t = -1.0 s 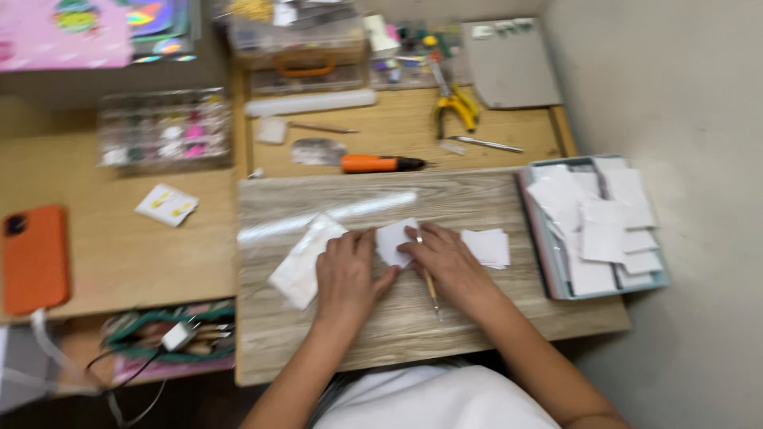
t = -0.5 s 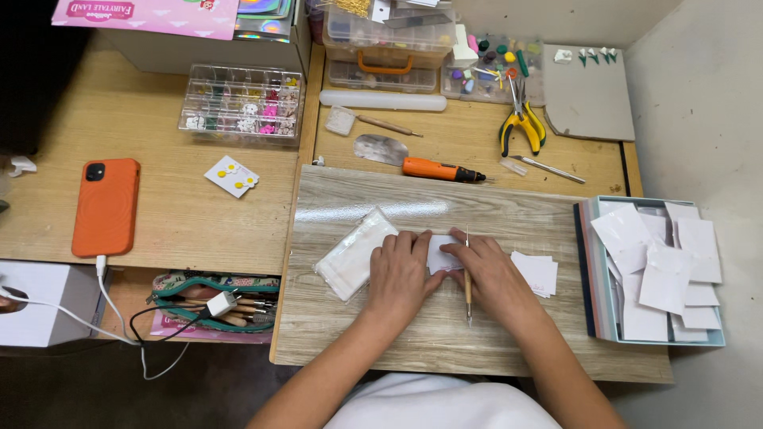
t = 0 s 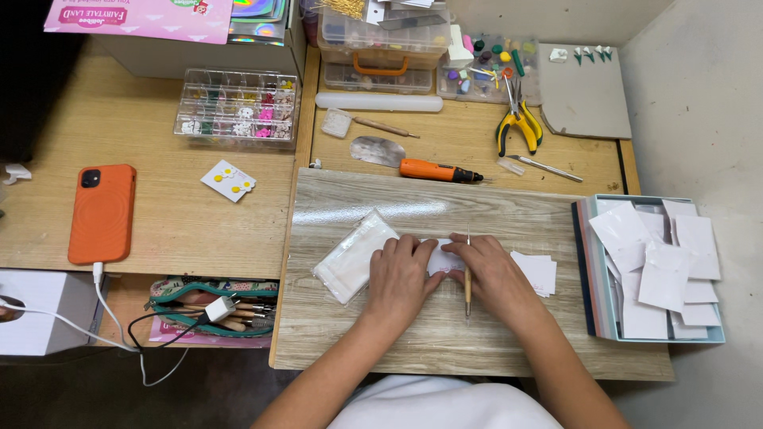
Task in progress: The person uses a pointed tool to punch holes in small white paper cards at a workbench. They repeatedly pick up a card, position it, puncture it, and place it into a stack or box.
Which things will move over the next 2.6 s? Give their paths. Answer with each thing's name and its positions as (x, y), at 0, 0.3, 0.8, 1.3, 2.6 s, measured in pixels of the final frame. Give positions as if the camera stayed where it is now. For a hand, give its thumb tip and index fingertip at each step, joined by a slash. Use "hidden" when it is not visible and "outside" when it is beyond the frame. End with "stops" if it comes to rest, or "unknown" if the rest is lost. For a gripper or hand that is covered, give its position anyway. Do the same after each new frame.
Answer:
wooden-handled pointed tool: (467, 280) (469, 279) (466, 281) (483, 282) (528, 329)
small white paper card: (444, 256) (444, 257) (444, 261) (453, 268) (447, 327)
left hand: (440, 276)/(434, 243) (440, 276)/(432, 240) (441, 276)/(432, 242) (438, 267)/(439, 263) (429, 323)/(421, 319)
right hand: (447, 272)/(448, 250) (448, 273)/(449, 253) (445, 272)/(443, 251) (463, 265)/(459, 247) (493, 305)/(490, 296)

